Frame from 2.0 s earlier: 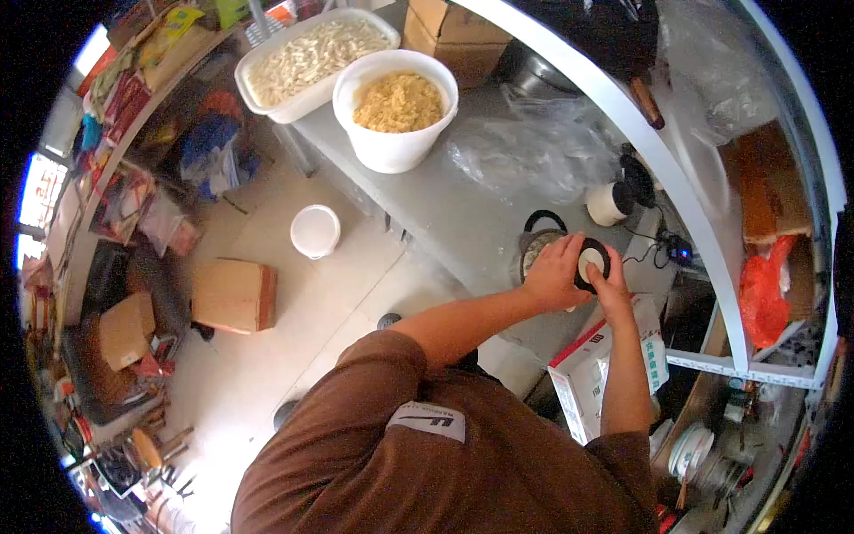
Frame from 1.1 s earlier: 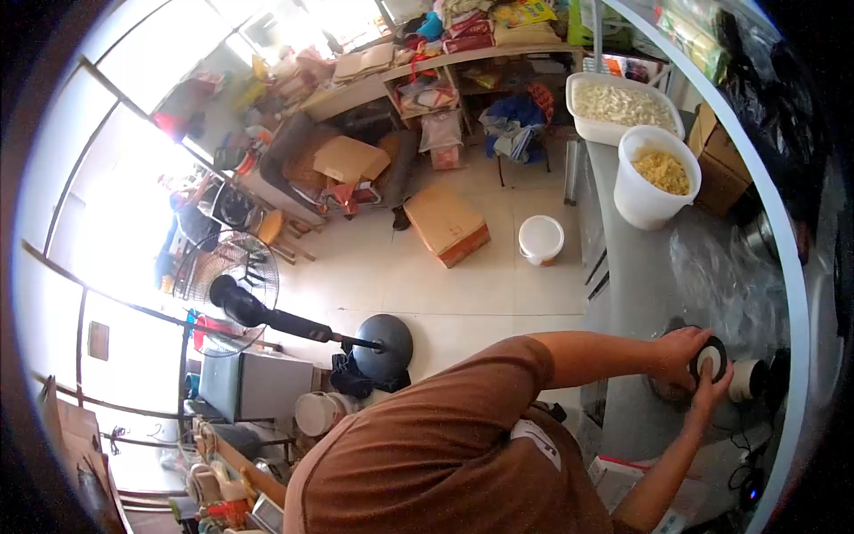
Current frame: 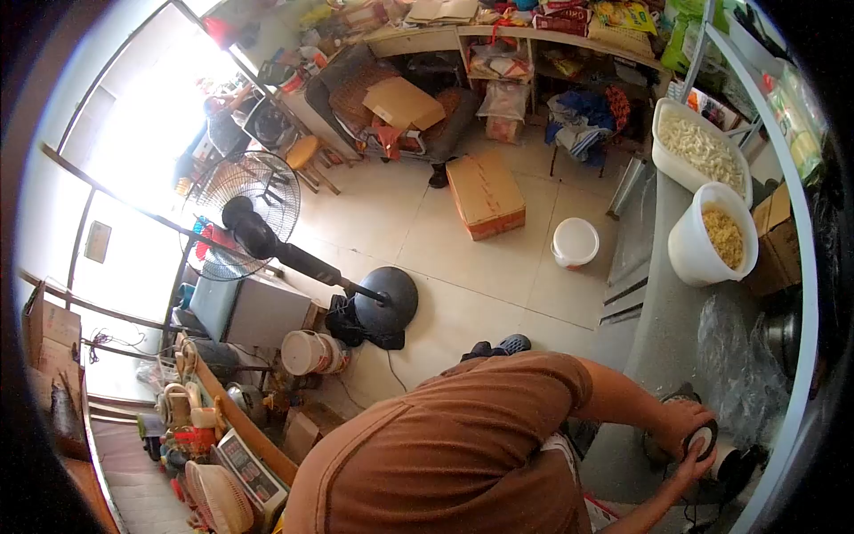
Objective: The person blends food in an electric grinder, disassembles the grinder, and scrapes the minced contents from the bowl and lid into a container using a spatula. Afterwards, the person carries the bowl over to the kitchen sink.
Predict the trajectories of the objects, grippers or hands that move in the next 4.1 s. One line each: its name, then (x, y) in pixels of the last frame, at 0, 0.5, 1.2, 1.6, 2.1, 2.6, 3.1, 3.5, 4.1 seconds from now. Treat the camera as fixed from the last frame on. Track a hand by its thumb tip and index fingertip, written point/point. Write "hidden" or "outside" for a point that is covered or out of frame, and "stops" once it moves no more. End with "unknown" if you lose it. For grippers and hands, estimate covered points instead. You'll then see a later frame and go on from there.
left hand: (673, 461)/(711, 412) (674, 459)/(710, 414) (670, 462)/(710, 415) (667, 463)/(709, 417) (675, 471)/(697, 436) (688, 377)/(677, 359) (668, 395)/(671, 381) (674, 444)/(676, 433) (670, 452)/(659, 445)
right hand: (708, 436)/(715, 442) (707, 438)/(713, 443) (704, 439)/(712, 446) (702, 442)/(711, 447) (694, 456)/(706, 457) (701, 444)/(710, 447) (699, 448)/(712, 450) (707, 448)/(709, 447) (708, 448)/(709, 447)

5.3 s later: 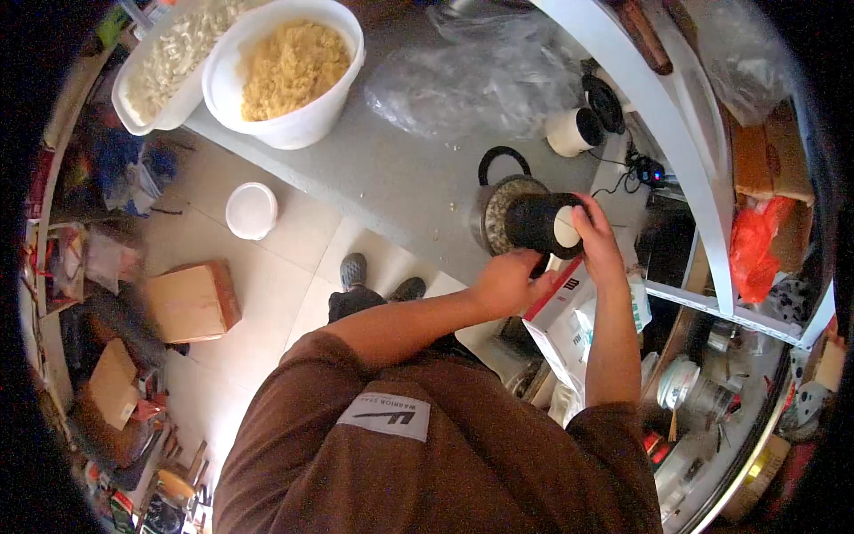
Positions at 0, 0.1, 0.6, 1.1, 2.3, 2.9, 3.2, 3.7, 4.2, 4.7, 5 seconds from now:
black grinder motor head with cream button: (544, 224) (545, 224) (545, 216) (548, 216) (631, 243) (644, 242) (617, 228) (594, 215) (588, 214) stops
clear round grinder lid: (511, 214) (511, 214) (511, 214) (511, 214) (567, 221) (588, 178) (562, 133) (515, 136) (502, 130) (484, 119) (464, 128)
left hand: (551, 278)/(536, 270) (554, 275)/(537, 267) (555, 276)/(535, 273) (550, 273)/(535, 270) (560, 184)/(556, 186) (568, 164)/(556, 147) (531, 150)/(529, 136) (472, 155)/(477, 147) (462, 158)/(471, 152) (461, 140)/(467, 138) (440, 160)/(450, 153)
right hand: (577, 208)/(570, 197) (578, 208)/(572, 197) (575, 205)/(570, 194) (602, 229)/(599, 219) (638, 294)/(625, 284) (658, 293)/(646, 280) (626, 264)/(613, 255) (603, 243)/(593, 236) (595, 241)/(587, 232) (595, 259)/(587, 252) (573, 261)/(577, 252)

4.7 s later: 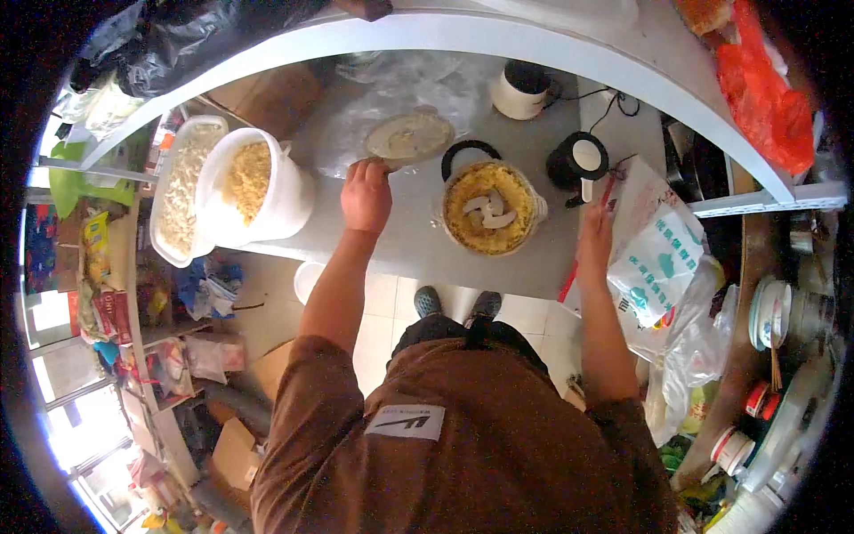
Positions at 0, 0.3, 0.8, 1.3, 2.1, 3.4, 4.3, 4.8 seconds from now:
grinder blade with white shaft: (490, 211) (490, 211) (478, 214) (477, 221) (490, 219) (530, 147) (497, 173) (523, 181)
steel grinder bowl: (490, 208) (490, 208) (485, 211) (472, 220) (472, 219) (476, 219) (397, 304) (337, 271)
left hand: (382, 172)/(384, 168) (384, 194)/(389, 184) (446, 219)/(436, 217) (428, 237)/(423, 231) (400, 281)/(399, 274) (430, 228)/(430, 233) (368, 347)/(369, 339) (288, 308)/(299, 305)
right hand: (591, 210)/(587, 205) (559, 225)/(563, 212) (492, 215)/(494, 207) (485, 210)/(492, 205) (494, 194)/(506, 205) (559, 140)/(560, 153) (512, 165)/(519, 165) (441, 214)/(415, 180)

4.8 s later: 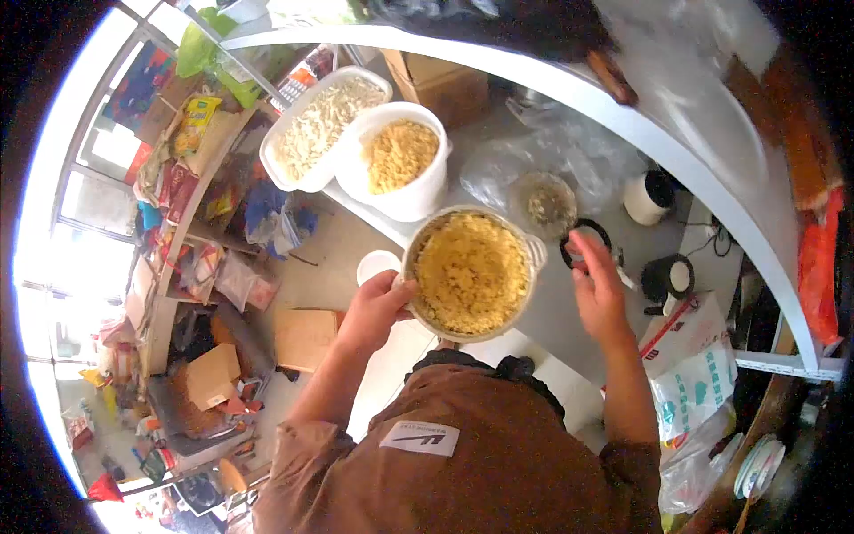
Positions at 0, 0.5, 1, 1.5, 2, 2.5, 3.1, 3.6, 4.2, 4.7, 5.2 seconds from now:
steel grinder bowl: (468, 274) (374, 196) (390, 142) (394, 144) (386, 144) (375, 139) (418, 200) (511, 252) (463, 254) (417, 239) (340, 192)
left hand: (410, 281)/(416, 285) (306, 157)/(331, 163) (338, 128)/(340, 141) (359, 129)/(360, 128) (354, 128)/(356, 134) (337, 122)/(345, 120) (331, 199)/(344, 177) (442, 243)/(462, 237) (408, 271)/(421, 255) (351, 264)/(375, 247) (275, 210)/(301, 195)
right hand: (581, 272)/(579, 236) (429, 157)/(419, 139) (433, 141)/(429, 152) (429, 159)/(440, 173) (431, 159)/(437, 180) (425, 148)/(435, 158) (481, 213)/(491, 194) (578, 249)/(573, 243) (646, 151)/(658, 140) (635, 138)/(640, 135) (552, 154)/(557, 141)

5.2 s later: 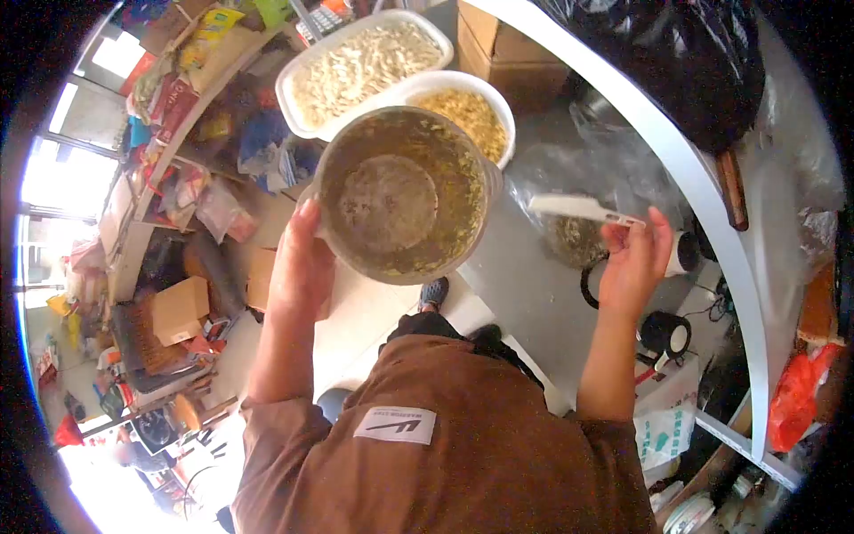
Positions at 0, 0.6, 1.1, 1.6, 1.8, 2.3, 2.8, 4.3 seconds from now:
steel grinder bowl: (402, 195) (397, 148) (383, 147) (390, 126) (397, 120) (406, 102) (432, 99) (436, 84)
white plastic spatula: (584, 210) (458, 158) (398, 127) (454, 93) (430, 85) (442, 85) (471, 74) (414, 117)
left hand: (307, 202)/(340, 177) (310, 112)/(347, 100) (343, 83)/(376, 90) (343, 74)/(376, 78) (352, 75)/(372, 66) (346, 69)/(368, 59) (381, 95)/(377, 59) (385, 84)/(374, 47)
right hand: (642, 224)/(648, 210) (509, 177)/(508, 158) (471, 156)/(431, 126) (503, 121)/(488, 99) (486, 104)/(470, 89) (480, 97)/(473, 91) (513, 91)/(496, 84) (442, 153)/(431, 126)

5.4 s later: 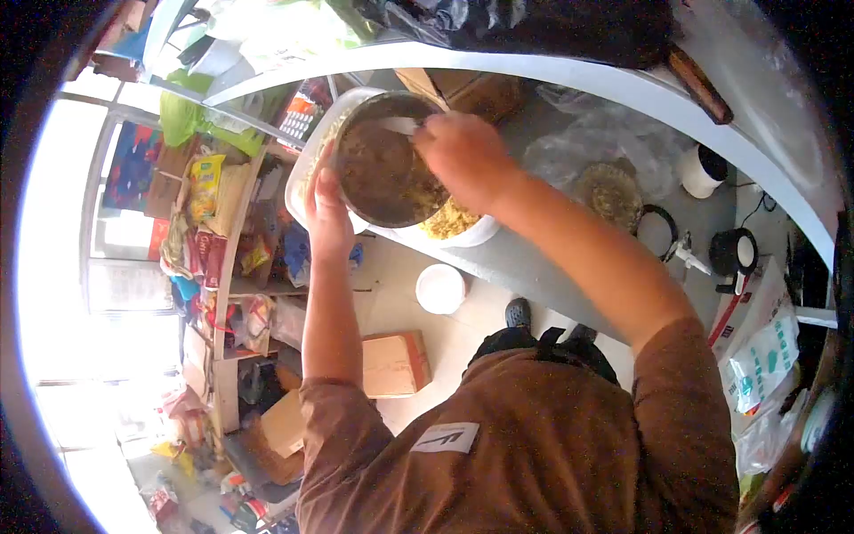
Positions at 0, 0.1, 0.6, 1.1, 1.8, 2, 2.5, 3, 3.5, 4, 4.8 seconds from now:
white plastic spatula: (403, 127) (402, 135) (430, 145) (403, 132) (392, 148) (359, 175) (386, 195) (396, 178) (380, 171) (383, 157) (435, 163)
left hand: (319, 172)/(343, 140) (316, 172)/(336, 145) (335, 174)/(337, 147) (323, 174)/(340, 147) (307, 181)/(339, 155) (321, 186)/(337, 156) (318, 189)/(334, 152) (334, 186)/(341, 139) (326, 189)/(328, 152) (324, 195)/(325, 152) (353, 185)/(332, 153)
right hand: (432, 151)/(428, 142) (429, 155)/(425, 145) (444, 149)/(434, 143) (423, 147)/(422, 142) (415, 144)/(403, 130) (375, 191)/(361, 189) (405, 212)/(405, 210) (420, 181)/(416, 177) (404, 177)/(392, 169) (408, 163)/(392, 157) (482, 175)/(456, 155)

